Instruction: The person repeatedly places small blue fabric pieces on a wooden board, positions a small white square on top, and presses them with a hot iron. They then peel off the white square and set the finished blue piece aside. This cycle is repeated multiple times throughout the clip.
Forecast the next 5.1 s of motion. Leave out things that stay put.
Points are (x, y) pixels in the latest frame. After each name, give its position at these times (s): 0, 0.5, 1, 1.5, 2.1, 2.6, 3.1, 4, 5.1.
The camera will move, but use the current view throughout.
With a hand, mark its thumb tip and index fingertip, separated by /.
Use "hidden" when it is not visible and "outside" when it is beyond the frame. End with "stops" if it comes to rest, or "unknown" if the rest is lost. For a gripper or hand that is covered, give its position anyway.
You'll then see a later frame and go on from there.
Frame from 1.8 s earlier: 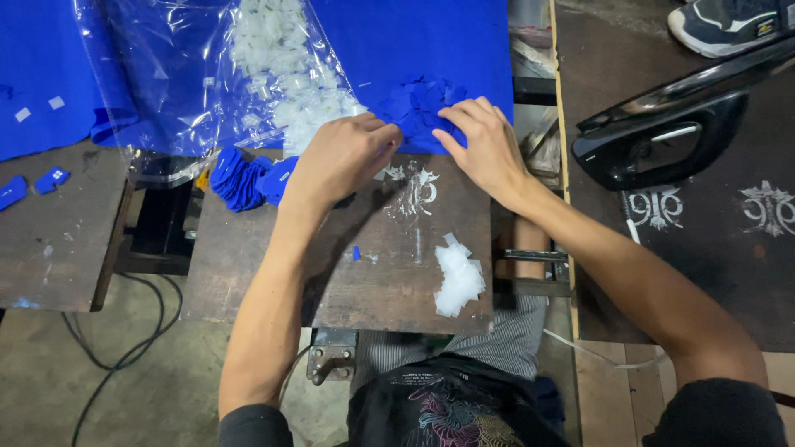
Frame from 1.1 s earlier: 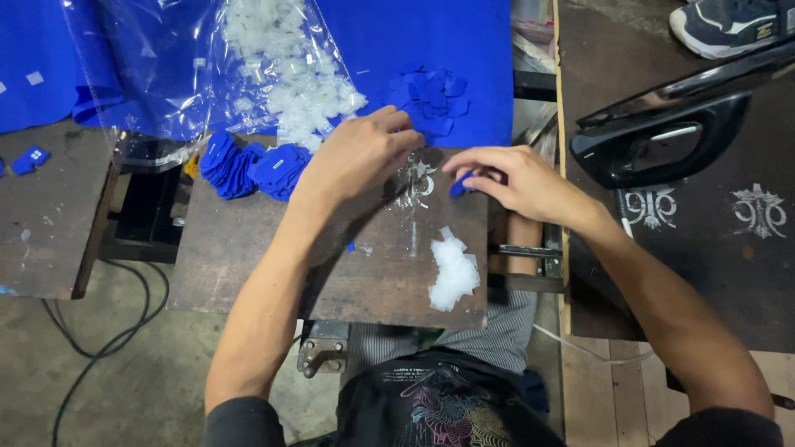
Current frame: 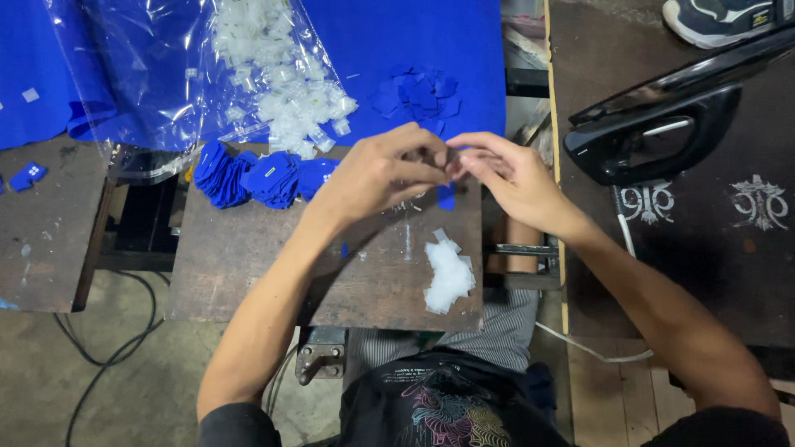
small white transfer square: (450, 161) (452, 178) (457, 173) (458, 174) (455, 176) (456, 172) (446, 189) stops
left hand: (437, 182)/(441, 185) (453, 178)/(468, 169) (460, 175)/(468, 165) (453, 177)/(459, 166) (449, 175)/(457, 166) (440, 180)/(441, 163) (428, 202)/(429, 183) stops
right hand: (464, 163)/(448, 136) (461, 183)/(461, 157) (461, 182)/(472, 157) (465, 175)/(477, 151) (460, 178)/(465, 167) (461, 175)/(462, 160) (451, 191)/(446, 164) (449, 190)/(444, 165) (495, 179)/(489, 127)

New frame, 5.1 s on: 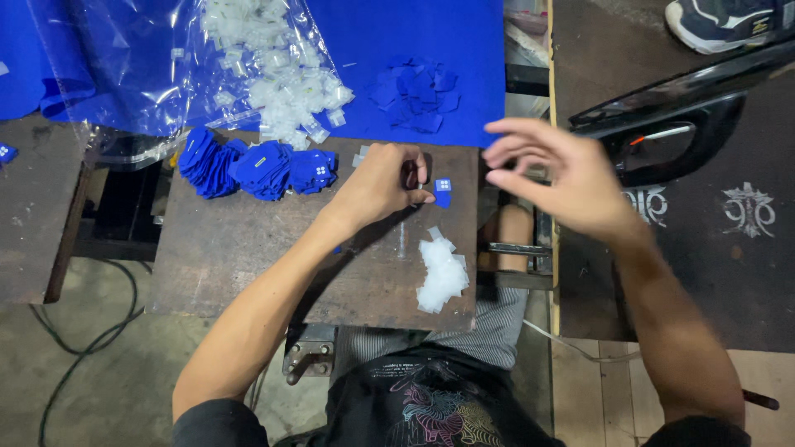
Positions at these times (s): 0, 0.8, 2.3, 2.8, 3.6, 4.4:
black clothes iron: (671, 122) (674, 119) (553, 196) (549, 195) stops
left hand: (428, 203)/(423, 185) (437, 203)/(416, 192) (433, 202)/(376, 192) stops
right hand: (496, 179)/(492, 125) (696, 130)/(689, 151) (524, 195)/(516, 153) stops

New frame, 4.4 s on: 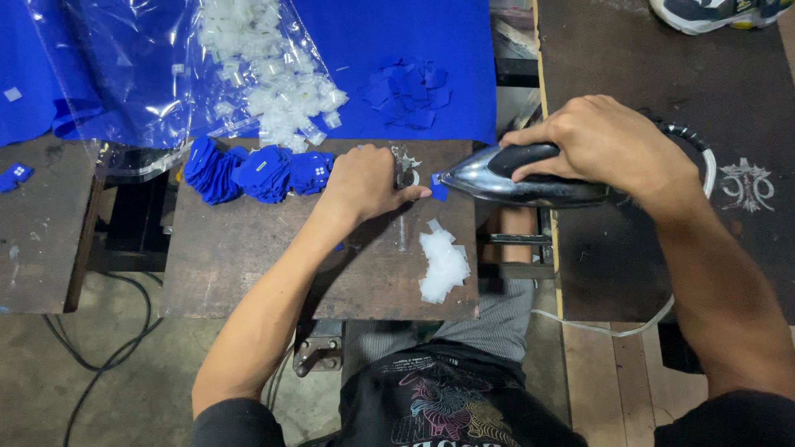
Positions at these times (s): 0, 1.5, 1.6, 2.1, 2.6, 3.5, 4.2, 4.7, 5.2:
black clothes iron: (540, 176) (539, 173) (541, 175) (576, 149) (647, 86) (655, 104) stops
small blue fabric piece: (439, 189) (439, 189) (439, 189) (439, 189) (445, 188) (445, 186) (461, 152) (456, 156) (453, 154)
small white transfer square: (437, 179) (437, 179) (437, 179) (437, 179) (444, 179) (443, 177) (463, 142) (457, 148) (455, 146)
left hand: (432, 195)/(376, 185) (432, 195)/(375, 188) (433, 195)/(374, 189) (432, 194)/(376, 189) (428, 198)/(433, 194) (432, 191)/(413, 197) (458, 159)/(453, 151) (456, 155)/(462, 138) (458, 150)/(463, 134)
right hand: (514, 180)/(507, 144) (516, 176)/(508, 142) (516, 179)/(506, 142) (561, 146)/(560, 113) (686, 64)/(711, 68) (714, 155)/(746, 166) (469, 143)/(484, 121) (467, 147)/(472, 138) (469, 147)/(465, 137)

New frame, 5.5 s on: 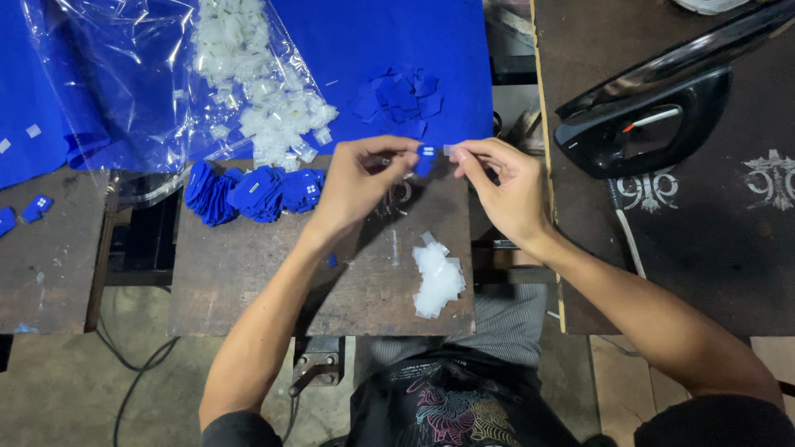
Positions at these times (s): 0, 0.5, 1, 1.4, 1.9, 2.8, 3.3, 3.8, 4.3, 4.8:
small blue fabric piece: (424, 160) (303, 190) stops
small white transfer square: (450, 150) (420, 241) hidden hidden hidden hidden hidden hidden hidden hidden
small blue fabric piece: hidden hidden hidden hidden hidden hidden hidden (432, 126) (458, 161) (420, 199)
left hand: (418, 161)/(425, 144) (299, 176)/(305, 169) (297, 170)/(301, 164) (311, 123)/(313, 124) (324, 120)/(325, 102) (337, 134)/(345, 133) (347, 137)/(352, 130) (342, 136)/(344, 132) (342, 133)/(338, 126) (335, 131)/(331, 130)
right hand: (461, 153)/(452, 150) (429, 248)/(432, 256) (422, 220)/(427, 224) (421, 213)/(422, 214) (422, 211)/(425, 214) (430, 142)/(423, 133) (411, 135)/(417, 118) (421, 125)/(416, 117) (421, 158)/(415, 153) (436, 196)/(426, 195)

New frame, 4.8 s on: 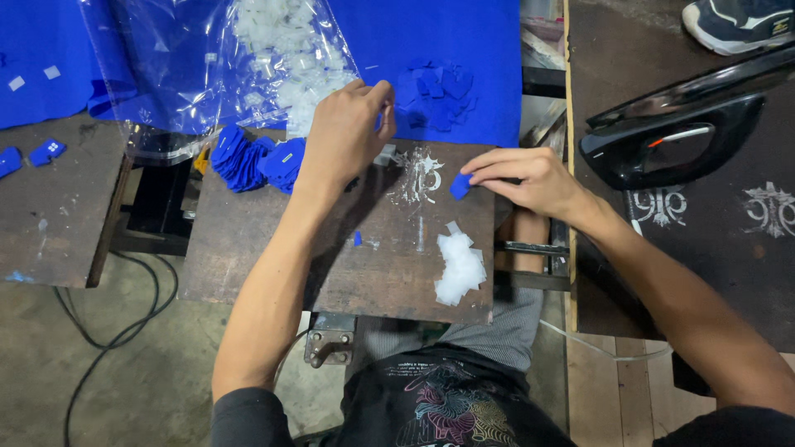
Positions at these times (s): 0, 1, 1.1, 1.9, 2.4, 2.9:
small white transfer square: hidden (413, 126) (422, 133) (453, 161) (478, 170) (483, 166)
left hand: (383, 110)/(381, 108) (417, 132)/(413, 124) (430, 140)/(428, 132) (446, 159)/(455, 154) (473, 174)/(485, 160) (474, 168)/(486, 138)
right hand: (477, 184)/(468, 182) (462, 194)/(456, 183) (465, 193)/(457, 186) (462, 196)/(460, 180) (480, 174)/(484, 149) (479, 177)/(478, 152)

